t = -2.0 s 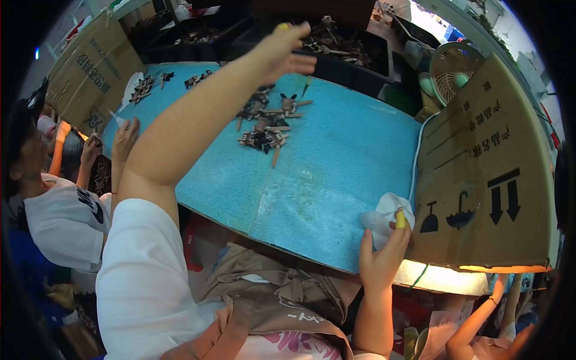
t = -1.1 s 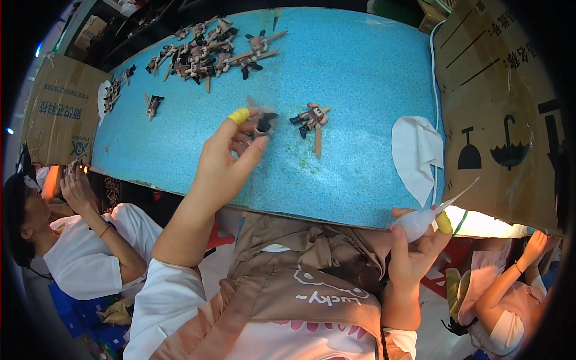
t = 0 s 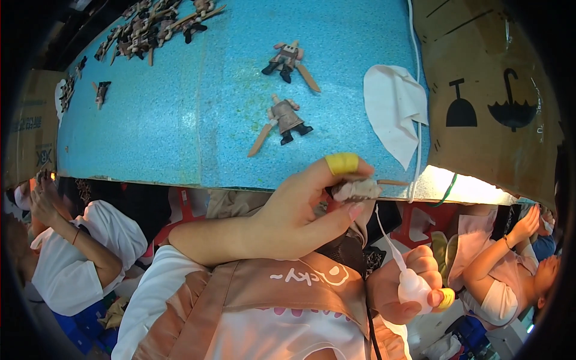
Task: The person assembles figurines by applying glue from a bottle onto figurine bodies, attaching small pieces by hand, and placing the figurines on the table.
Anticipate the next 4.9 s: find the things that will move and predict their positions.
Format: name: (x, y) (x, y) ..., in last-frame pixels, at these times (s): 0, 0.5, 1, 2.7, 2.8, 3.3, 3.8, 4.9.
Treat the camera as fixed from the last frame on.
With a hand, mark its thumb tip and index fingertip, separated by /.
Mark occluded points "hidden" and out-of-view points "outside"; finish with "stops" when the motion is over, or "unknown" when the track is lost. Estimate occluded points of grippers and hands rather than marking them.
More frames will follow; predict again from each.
translucent glue bottle with long nozzle: (413, 289) (399, 285) (401, 284) (412, 279) (412, 277) (410, 276) (404, 182) (379, 108)
brown figurine with sword: (356, 190) (359, 194) (361, 196) (354, 190) (354, 188) (356, 187) (316, 167) (327, 170)
left hand: (352, 209)/(367, 166) (350, 214)/(367, 184) (353, 213)/(370, 183) (351, 208)/(362, 174) (349, 208)/(362, 175) (351, 213)/(364, 175) (318, 192)/(322, 153) (326, 188)/(334, 154)
right hand: (415, 305)/(435, 291) (396, 308)/(414, 297) (401, 307)/(416, 295) (417, 297)/(427, 283) (418, 296)/(428, 281) (413, 292)/(424, 281) (388, 188)/(405, 170) (475, 156)/(479, 153)

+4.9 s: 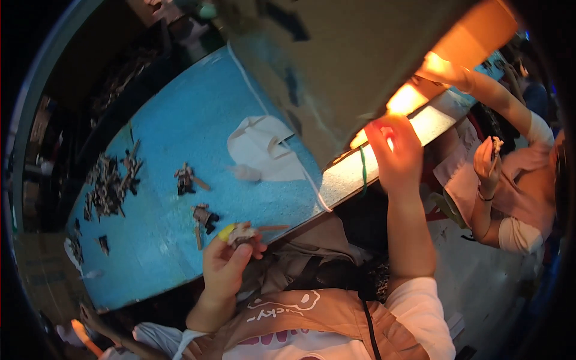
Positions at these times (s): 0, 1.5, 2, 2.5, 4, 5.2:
brown figurine with sword: (242, 235) (292, 260) (297, 256) (294, 250) (287, 260) (275, 266)
small beige figurine piece: (390, 141) (300, 265) (299, 262) (292, 236) (284, 248) (278, 270)
left hand: (247, 247)/(244, 221) (285, 274)/(293, 247) (287, 264)/(292, 240) (287, 273)/(284, 228) (284, 290)/(285, 244) (268, 275)/(279, 225)
right hand: (370, 129)/(372, 123) (308, 265)/(306, 254) (311, 256)/(310, 246) (299, 271)/(300, 229) (290, 292)/(292, 242) (297, 269)/(287, 261)

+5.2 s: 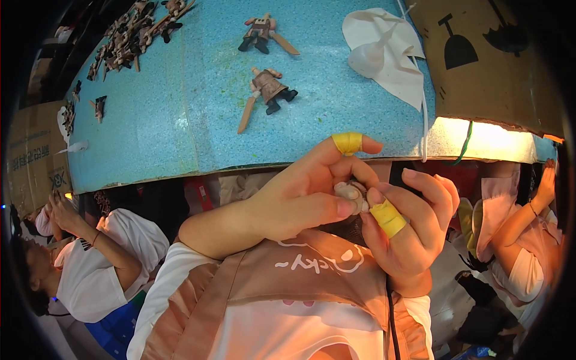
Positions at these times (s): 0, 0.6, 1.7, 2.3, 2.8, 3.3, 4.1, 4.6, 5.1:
translucent glue bottle with long nozzle: (367, 59) (367, 59) (364, 67) (434, 173) (418, 258) (408, 262) (410, 266) (413, 260) (419, 258)
brown figurine with sword: (269, 86) (269, 86) hidden (325, 109) (355, 154) (357, 162) (353, 160) (355, 162) (349, 159)
left hand: (352, 207)/(373, 142) (352, 213)/(376, 153) (293, 124)/(291, 93) (313, 123)/(328, 101) (360, 177)/(367, 146) (362, 185)/(370, 150) (358, 182)/(366, 148) (358, 182)/(366, 149) (354, 178)/(362, 144)
right hand: (370, 209)/(376, 195) (370, 214)/(372, 201) (358, 101)/(384, 60) (452, 186)/(420, 155) (405, 278)/(432, 257) (403, 289)/(423, 266) (411, 283)/(426, 269) (416, 284)/(431, 265) (419, 283)/(427, 267)

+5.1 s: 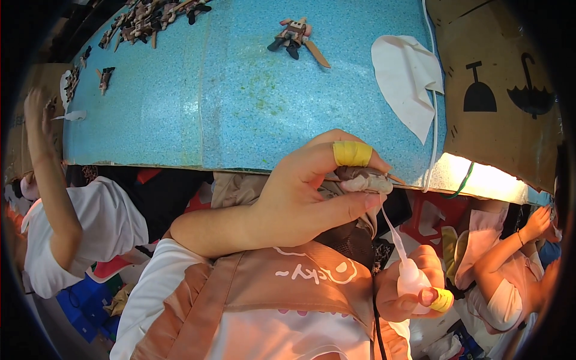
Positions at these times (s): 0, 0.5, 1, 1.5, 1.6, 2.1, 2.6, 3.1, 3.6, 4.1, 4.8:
translucent glue bottle with long nozzle: (413, 282) (411, 284) (418, 280) (379, 107) (392, 110) stops
brown figurine with sword: (364, 181) (364, 176) (362, 172) (310, 133) (310, 130) (339, 164) (375, 191) (377, 206) (377, 208) (371, 217) (373, 208)
small beige figurine piece: hidden hidden hidden hidden hidden hidden (463, 203) (404, 214) (393, 217) (375, 229) (376, 214)
left hand: (364, 199)/(380, 169) (371, 204)/(381, 167) (371, 205)/(379, 159) (306, 143)/(316, 125) (301, 134)/(314, 119) (335, 174)/(346, 142) (369, 206)/(389, 171) (377, 228)/(386, 189) (373, 225)/(387, 193) (356, 230)/(383, 206) (363, 215)/(382, 191)
right hand: (410, 304)/(417, 290) (407, 306)/(424, 288) (415, 307)/(430, 282) (375, 115)/(395, 97) (391, 124)/(422, 111) (505, 85)/(509, 81) (463, 221)/(471, 192) (393, 221)/(416, 213) (375, 224)/(403, 224) (380, 231)/(397, 218) (379, 220)/(397, 209)

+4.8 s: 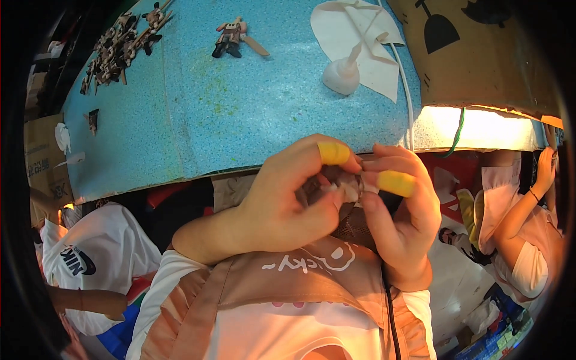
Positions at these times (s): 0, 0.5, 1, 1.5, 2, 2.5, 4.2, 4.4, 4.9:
brown figurine with sword: (346, 184) (359, 184) (355, 189) (364, 189) (339, 189) (329, 188) (347, 199) (323, 169) (261, 87)
small beige figurine piece: (350, 190) (361, 165) (362, 171) (373, 173) (341, 199) (335, 207) (357, 214) (336, 188) (269, 102)
left hand: (334, 194)/(351, 164) (346, 224)/(355, 147) (342, 242)/(351, 159) (350, 245)/(366, 146) (340, 210)/(353, 127) (328, 214)/(348, 132) (333, 219)/(360, 154) (314, 190)/(328, 118) (235, 43)/(212, 19)
right hand: (359, 196)/(372, 181) (349, 224)/(382, 160) (342, 239)/(374, 164) (350, 243)/(381, 162) (358, 195)/(363, 181) (350, 213)/(357, 184) (349, 236)/(361, 192) (356, 219)/(370, 170) (333, 125)/(332, 90)

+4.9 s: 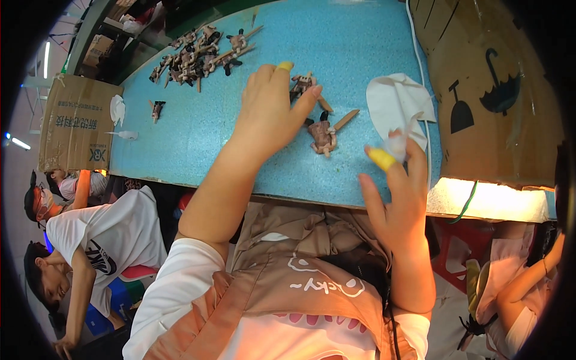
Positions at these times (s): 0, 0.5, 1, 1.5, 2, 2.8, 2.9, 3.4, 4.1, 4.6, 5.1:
translucent glue bottle with long nozzle: (396, 147) (441, 265) (421, 301) (416, 293) (413, 290) (426, 295) (425, 295) (424, 289) (420, 284) (441, 245) (403, 152)
brown figurine with sword: (301, 88) (377, 182) (385, 202) (385, 200) (384, 197) (384, 198) (383, 198) (381, 193) (378, 191) (355, 164) (310, 136)
left hand: (308, 94)/(293, 66) (375, 197)/(375, 166) (372, 220)/(391, 189) (369, 217)/(388, 186) (369, 216)/(387, 187) (371, 214)/(387, 185) (370, 215)/(386, 186) (369, 213)/(382, 179) (371, 218)/(385, 177) (356, 190)/(360, 151) (306, 153)/(304, 114)
right hand: (369, 180)/(374, 153) (432, 297)/(454, 249) (411, 321)/(431, 308) (410, 315)/(424, 306) (410, 314)/(425, 303) (422, 313)/(430, 307) (420, 312)/(429, 308) (426, 314)/(434, 299) (420, 307)/(436, 295) (428, 255)/(443, 223) (399, 172)/(423, 162)

